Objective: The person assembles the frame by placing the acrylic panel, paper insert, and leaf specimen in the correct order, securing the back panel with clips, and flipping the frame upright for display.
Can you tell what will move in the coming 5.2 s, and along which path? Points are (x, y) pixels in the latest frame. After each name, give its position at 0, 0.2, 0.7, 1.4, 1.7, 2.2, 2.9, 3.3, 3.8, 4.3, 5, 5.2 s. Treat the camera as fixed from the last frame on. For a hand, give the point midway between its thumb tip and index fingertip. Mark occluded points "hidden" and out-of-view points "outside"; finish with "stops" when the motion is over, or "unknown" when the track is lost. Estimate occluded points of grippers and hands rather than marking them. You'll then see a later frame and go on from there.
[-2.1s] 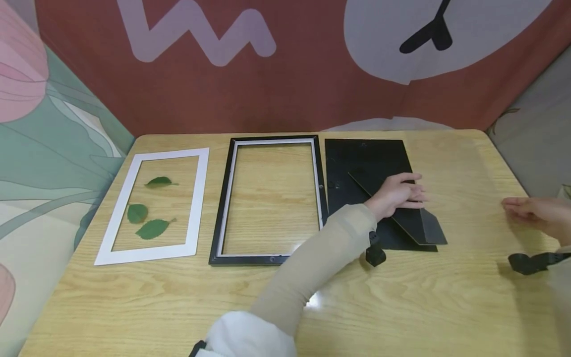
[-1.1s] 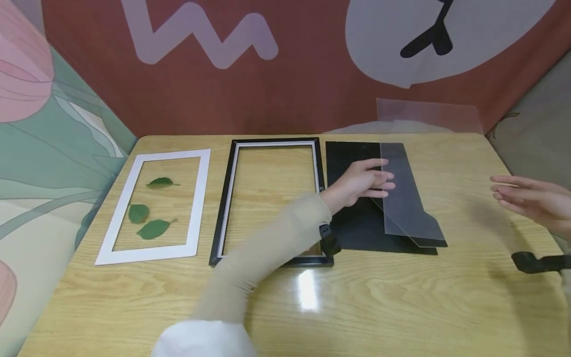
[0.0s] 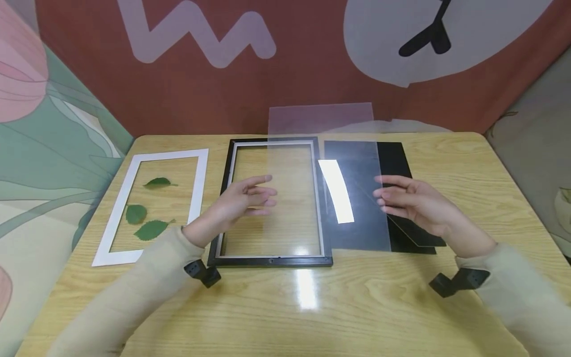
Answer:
clear acrylic panel: (324, 174) (311, 179) (293, 188) (276, 192) (275, 193) (275, 193) (277, 195) stops
left hand: (271, 186) (260, 187) (244, 192) (230, 198) (217, 192) (226, 195) (230, 196) stops
right hand: (382, 188) (368, 191) (344, 193) (328, 194) (327, 194) (325, 193) (324, 196) (326, 196) (327, 193) stops

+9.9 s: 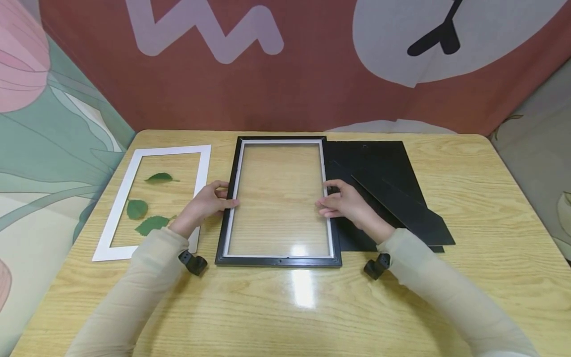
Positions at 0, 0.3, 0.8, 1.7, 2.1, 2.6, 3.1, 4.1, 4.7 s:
left hand: (237, 194) (237, 194) (237, 194) (236, 192) (221, 197) (161, 196) (121, 207) (116, 213) (113, 216)

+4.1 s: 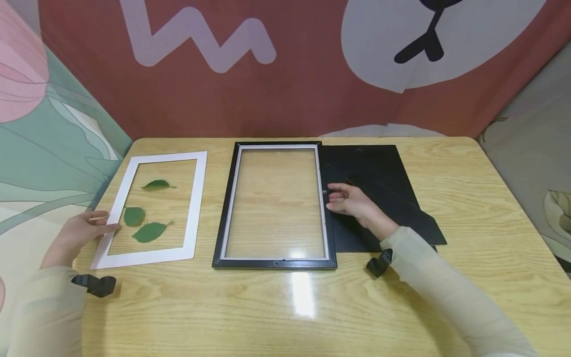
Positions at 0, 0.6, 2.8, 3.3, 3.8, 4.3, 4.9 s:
white paper mat: (154, 207) (153, 208) (184, 175) (226, 183) (252, 190) (263, 197) (272, 197)
left hand: (113, 220) (110, 223) (134, 180) (178, 183) (208, 188) (220, 190) (228, 193)

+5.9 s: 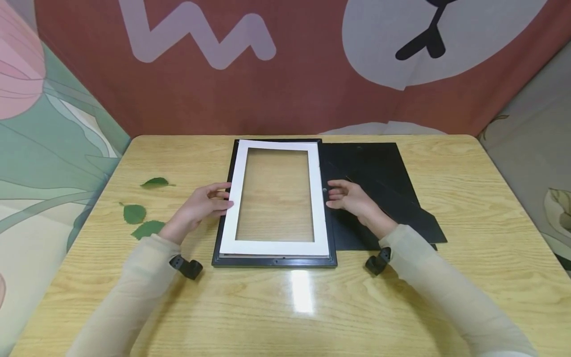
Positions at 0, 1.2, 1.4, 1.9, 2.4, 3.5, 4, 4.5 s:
left hand: (233, 194) (232, 196) (231, 196) (207, 196) (171, 195) (144, 200) (141, 202) (138, 205)

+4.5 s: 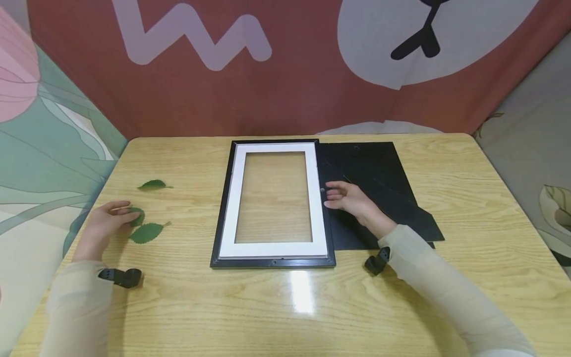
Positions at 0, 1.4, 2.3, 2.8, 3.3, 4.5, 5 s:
green leaf: (136, 216) (137, 226) (153, 213) (196, 197) (238, 177) (266, 156) (272, 160)
left hand: (135, 207) (129, 210) (150, 197) (189, 179) (222, 167) (251, 155) (257, 158)

